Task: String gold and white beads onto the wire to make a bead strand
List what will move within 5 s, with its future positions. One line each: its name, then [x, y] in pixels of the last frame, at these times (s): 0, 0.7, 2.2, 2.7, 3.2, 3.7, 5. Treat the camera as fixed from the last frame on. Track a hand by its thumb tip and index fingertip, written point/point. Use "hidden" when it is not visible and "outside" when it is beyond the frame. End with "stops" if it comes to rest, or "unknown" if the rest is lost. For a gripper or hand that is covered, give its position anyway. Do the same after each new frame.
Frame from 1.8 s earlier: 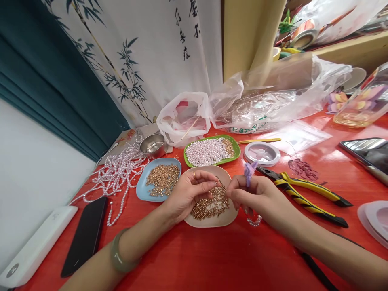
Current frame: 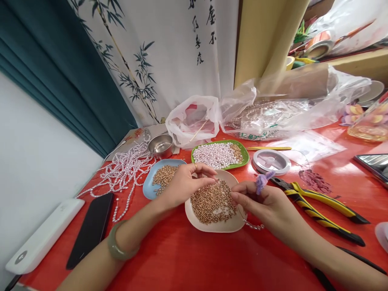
white and gold bead strand on wire: [250, 224] [250, 225] [256, 239] [255, 240] [254, 240] [249, 230] [249, 235]
left hand: [216, 182]/[218, 177] [207, 187]/[207, 186] [224, 195]/[224, 195] [225, 199]/[225, 197] [227, 204]/[227, 202] [225, 197]/[227, 198] [223, 193]/[226, 194]
right hand: [231, 194]/[230, 200] [229, 198]/[233, 208] [231, 208]/[238, 219] [230, 211]/[238, 219] [229, 208]/[236, 218] [226, 206]/[226, 206] [230, 207]/[235, 215]

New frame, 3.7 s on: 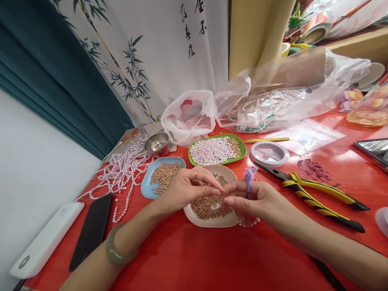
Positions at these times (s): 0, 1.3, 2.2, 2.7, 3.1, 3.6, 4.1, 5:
white and gold bead strand on wire: [246, 223] [246, 227] [248, 228] [247, 228] [245, 224] [252, 226] [268, 213] [224, 166]
left hand: [220, 191]/[223, 192] [219, 188]/[222, 188] [223, 187]/[222, 188] [223, 189]/[222, 188] [227, 192]/[222, 191] [233, 189]/[225, 192] [262, 206]/[258, 204] [190, 118]/[191, 118]
right hand: [221, 200]/[223, 200] [226, 201]/[232, 209] [231, 204]/[232, 210] [225, 201]/[231, 208] [223, 201]/[228, 208] [229, 201]/[225, 201] [251, 180]/[254, 191] [242, 171]/[223, 187]

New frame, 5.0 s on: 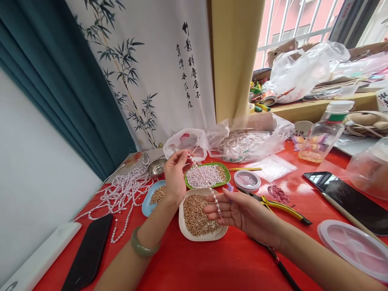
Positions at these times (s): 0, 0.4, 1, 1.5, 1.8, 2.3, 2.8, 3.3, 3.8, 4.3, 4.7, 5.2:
white and gold bead strand on wire: [209, 186] [205, 184] [201, 183] [199, 189] [195, 193] [197, 192] [196, 193] [196, 195] [196, 198] [200, 200] stops
left hand: [188, 153]/[188, 153] [180, 151]/[181, 151] [178, 151]/[179, 152] [175, 156]/[175, 155] [176, 158]/[174, 158] [174, 158]/[169, 158] [172, 156]/[167, 157] [169, 156]/[163, 157] [174, 158]/[169, 157] [178, 160]/[174, 160] [179, 161]/[176, 160] [176, 158]/[173, 158]
right hand: [221, 190]/[208, 200] [218, 195]/[208, 201] [215, 199]/[204, 202] [213, 203]/[205, 207] [208, 209]/[201, 214] [213, 200]/[204, 209] [215, 203]/[220, 225] [213, 204]/[204, 223] [214, 215]/[215, 234] [218, 219]/[213, 234] [221, 223]/[224, 234] [217, 215]/[212, 227]

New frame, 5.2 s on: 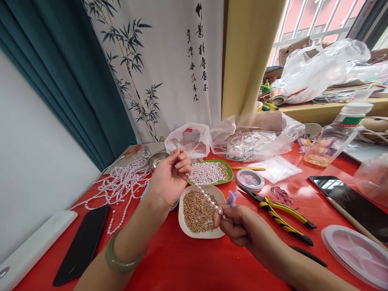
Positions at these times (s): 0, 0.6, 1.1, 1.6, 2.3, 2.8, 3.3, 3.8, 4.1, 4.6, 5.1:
left hand: [181, 152]/[178, 151] [182, 153]/[178, 152] [182, 154]/[178, 152] [180, 153]/[177, 152] [183, 153]/[180, 153] [188, 156]/[185, 156] [187, 156]/[184, 156] [185, 155]/[183, 155] [184, 155]/[181, 154] [185, 155]/[183, 154] [189, 157]/[186, 156]
right hand: [222, 213]/[217, 226] [221, 213]/[212, 224] [223, 216]/[217, 222] [226, 217]/[220, 223] [224, 203]/[222, 224] [228, 218]/[229, 223] [224, 211]/[218, 228] [223, 215]/[204, 211] [220, 216]/[204, 209] [220, 214]/[207, 212] [222, 206]/[214, 215]

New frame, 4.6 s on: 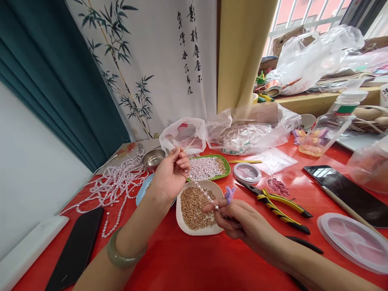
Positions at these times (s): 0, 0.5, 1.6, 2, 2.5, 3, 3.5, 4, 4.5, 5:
white and gold bead strand on wire: [207, 196] [208, 191] [212, 191] [213, 193] [214, 195] [216, 196] [219, 201] stops
left hand: [181, 151]/[179, 150] [185, 152]/[182, 152] [191, 155]/[190, 157] [195, 158]/[194, 158] [199, 159]/[196, 160] [201, 161]/[200, 162] [200, 160]/[199, 161] [199, 160]/[197, 161] [202, 162]/[201, 164] [205, 163]/[203, 165]
right hand: [219, 210]/[205, 209] [221, 202]/[213, 211] [222, 195]/[224, 212] [224, 206]/[222, 214] [225, 207]/[218, 215] [226, 209]/[224, 214] [221, 202]/[216, 212] [222, 205]/[222, 217] [221, 202]/[226, 216] [221, 200]/[222, 217]

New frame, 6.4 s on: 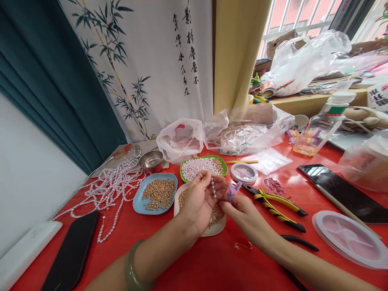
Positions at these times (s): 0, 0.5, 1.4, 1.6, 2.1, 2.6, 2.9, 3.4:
white and gold bead strand on wire: [216, 196] [239, 226] [243, 230] [244, 234] stops
left hand: [211, 174]/[210, 175] [212, 175]/[213, 178] [218, 178]/[218, 182] [218, 179]/[217, 183] [221, 181]/[219, 185] stops
right hand: [220, 204]/[225, 214] [218, 200]/[228, 210] [224, 201]/[227, 209] [224, 201]/[225, 210] [223, 202]/[225, 213] [225, 197]/[230, 215] [223, 195]/[229, 215] [221, 189]/[221, 206]

